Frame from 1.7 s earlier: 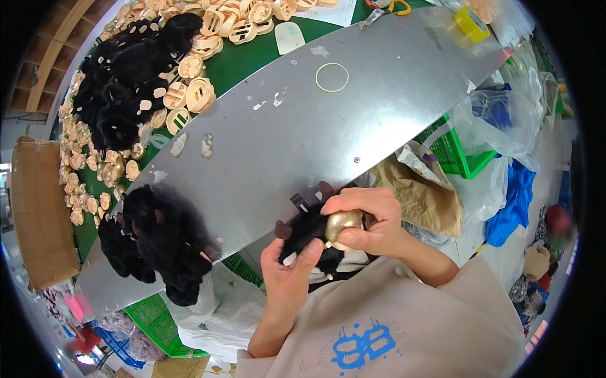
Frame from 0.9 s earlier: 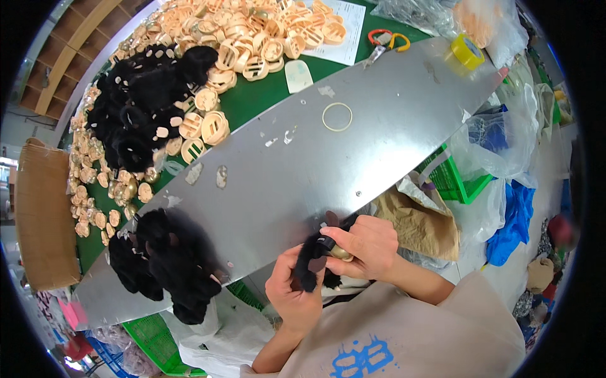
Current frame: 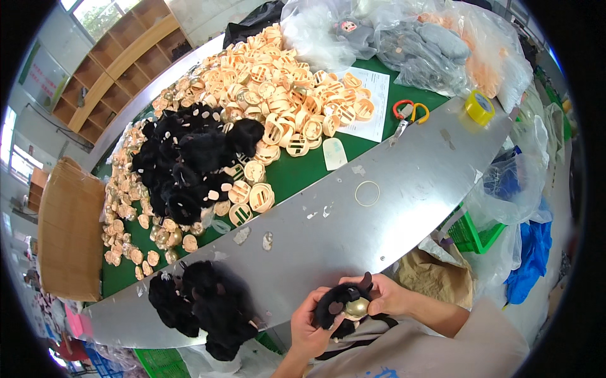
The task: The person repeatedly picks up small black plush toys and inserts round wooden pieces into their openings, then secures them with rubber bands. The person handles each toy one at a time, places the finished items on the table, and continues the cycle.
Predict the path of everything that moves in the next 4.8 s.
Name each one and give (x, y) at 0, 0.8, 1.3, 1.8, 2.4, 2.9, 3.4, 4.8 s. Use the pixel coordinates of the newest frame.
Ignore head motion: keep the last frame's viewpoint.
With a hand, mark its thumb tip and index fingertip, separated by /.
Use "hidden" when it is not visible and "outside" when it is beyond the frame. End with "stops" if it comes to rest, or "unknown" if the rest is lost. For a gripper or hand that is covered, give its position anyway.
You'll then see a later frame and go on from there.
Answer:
black plush bull toy: (339, 303) (350, 325) (345, 335) (346, 340) (339, 323) (326, 325) (342, 341) (343, 312)
gold doll face piece: (356, 309) (345, 337) (346, 346) hidden hidden hidden hidden hidden
left hand: (344, 311)/(337, 298) (348, 339)/(340, 317) (349, 349)/(330, 333) (345, 341)/(334, 334) (334, 322)/(323, 320) (335, 325)/(314, 325) (334, 343)/(332, 346) (329, 321)/(324, 324)
right hand: (369, 313)/(337, 295) (348, 347)/(359, 330) (351, 357)/(352, 335) (346, 350)/(357, 340) (340, 330)/(347, 318) (338, 331)/(342, 323) (341, 336)/(342, 330) (345, 323)/(337, 296)

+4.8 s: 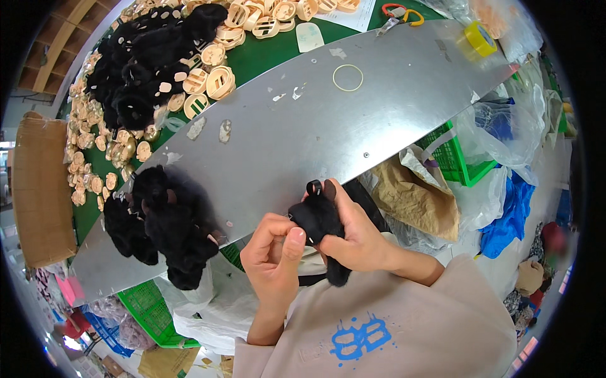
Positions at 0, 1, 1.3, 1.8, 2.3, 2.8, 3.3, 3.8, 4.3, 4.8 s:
black plush bull toy: (320, 222) (314, 231) (322, 234) (251, 219) (237, 233) (273, 262) (244, 254) (240, 215) (274, 196) (295, 196)
beige slotted round piece: (220, 82) (220, 82) (220, 82) (216, 85) (233, 155) (254, 259) (255, 275) (255, 230) (287, 207) (308, 195)
left hand: (301, 233)/(296, 237) (302, 235)/(296, 239) (311, 255)/(301, 224) (246, 231)/(227, 213) (227, 237)/(219, 220) (259, 250)/(259, 230) (280, 237)/(228, 230) (251, 221)/(242, 203) (271, 209)/(263, 214) (294, 193)/(283, 199)
right hand: (322, 238)/(312, 200) (312, 239)/(293, 212) (323, 213)/(306, 229) (230, 96)/(229, 83) (260, 172)/(229, 166) (275, 254)/(221, 249) (216, 250)/(244, 240) (245, 235)/(267, 210) (278, 211)/(309, 212) (310, 179)/(301, 173)

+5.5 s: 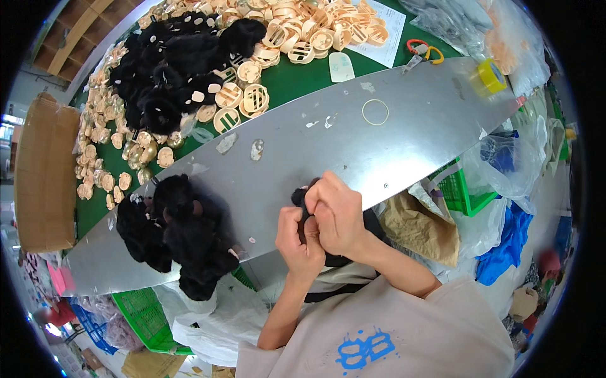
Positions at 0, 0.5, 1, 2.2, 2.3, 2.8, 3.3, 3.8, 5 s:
black plush bull toy: (309, 210) (318, 203) (310, 199) (306, 213) (307, 215) (316, 213) (309, 213) (188, 254) (184, 236)
beige slotted round piece: (333, 211) (332, 206) hidden (304, 213) (304, 214) (314, 215) hidden hidden hidden
left hand: (309, 214)/(308, 220) (324, 209)/(319, 212) (318, 206)/(314, 213) (297, 221)/(291, 224) (297, 222)/(290, 225) (307, 223)/(301, 224) (306, 227)/(299, 232) (167, 259)/(157, 257) (297, 220)/(284, 201)
right hand: (321, 202)/(318, 206) (334, 180)/(327, 187) (319, 162)/(326, 183) (308, 229)/(320, 202) (307, 230)/(318, 203) (319, 224)/(322, 205) (325, 216)/(331, 200) (323, 178)/(318, 158) (263, 43)/(260, 42)

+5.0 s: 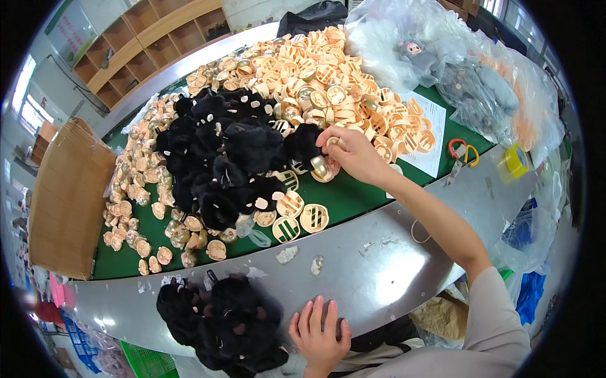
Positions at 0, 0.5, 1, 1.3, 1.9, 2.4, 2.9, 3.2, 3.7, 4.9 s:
black plush bull toy: (301, 145) (301, 145) (301, 145) (301, 145) (319, 152) (414, 275) (371, 345) (372, 352) (368, 344) (364, 341)
gold doll face piece: (333, 144) hidden hidden hidden hidden (461, 277) (431, 320) (405, 337) (405, 335) (400, 335)
gold doll face piece: (322, 167) (329, 212) (335, 216) stops
right hand: (328, 151)/(324, 149) (336, 194)/(328, 194) (350, 219)/(330, 213) (359, 195)/(349, 189) (345, 163)/(349, 152) (444, 280)/(437, 278) (413, 325)/(414, 310) (383, 346)/(384, 336) (384, 341)/(383, 336) (382, 336)/(393, 336)

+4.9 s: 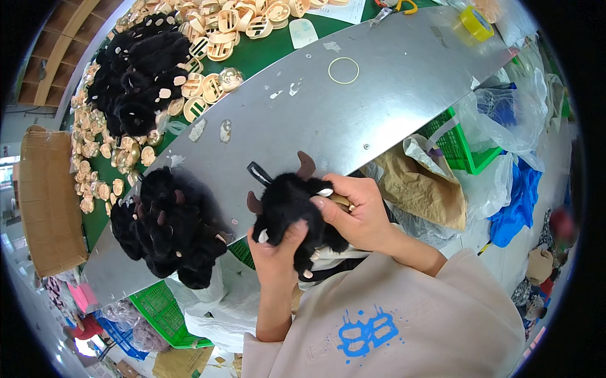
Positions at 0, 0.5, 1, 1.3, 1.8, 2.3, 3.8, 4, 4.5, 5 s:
gold doll face piece: (340, 202) (334, 210) (337, 205) (339, 201) (341, 198) (340, 201) (341, 197) (339, 199) (329, 209) (323, 205)
left hand: (304, 221)/(287, 201) (258, 223)/(275, 196) (275, 217)/(272, 197) (289, 218)/(284, 195) (297, 220)/(287, 193) (297, 230)/(286, 198) (289, 220)/(282, 202) (290, 221)/(279, 204) (300, 223)/(288, 219) (295, 212)/(290, 205)
right hand: (312, 203)/(333, 205) (303, 216)/(328, 215) (310, 208)/(332, 211) (310, 204)/(332, 205) (314, 199)/(333, 204) (315, 201)/(331, 206) (330, 193)/(318, 184) (325, 199)/(316, 188) (308, 208)/(317, 188) (308, 221)/(299, 185)

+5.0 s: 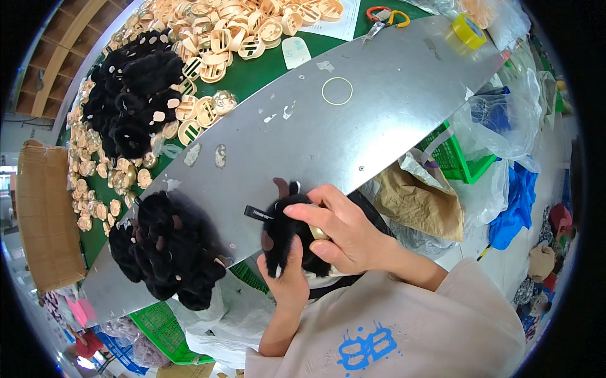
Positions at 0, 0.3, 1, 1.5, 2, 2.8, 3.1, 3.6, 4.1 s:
black plush bull toy: (289, 234) (308, 238) (316, 242) (308, 228) (314, 223) (311, 216) (303, 216) (306, 237) (313, 233)
gold doll face piece: (319, 232) (344, 231) (340, 223) (338, 233) (346, 225) (334, 205) (322, 210) (329, 234) (332, 243)
left hand: (292, 237)/(287, 230) (309, 242)/(306, 230) (310, 258)/(315, 228) (321, 238)/(311, 216) (321, 231)/(313, 210) (319, 220)/(304, 209) (319, 222)/(302, 210) (317, 246)/(300, 219) (315, 247)/(303, 228)
right hand: (305, 247)/(295, 213) (325, 247)/(321, 220) (324, 241)/(319, 213) (336, 231)/(324, 211) (331, 232)/(330, 203) (317, 208)/(322, 179) (318, 212)/(313, 180) (344, 240)/(299, 200) (346, 252)/(315, 223)

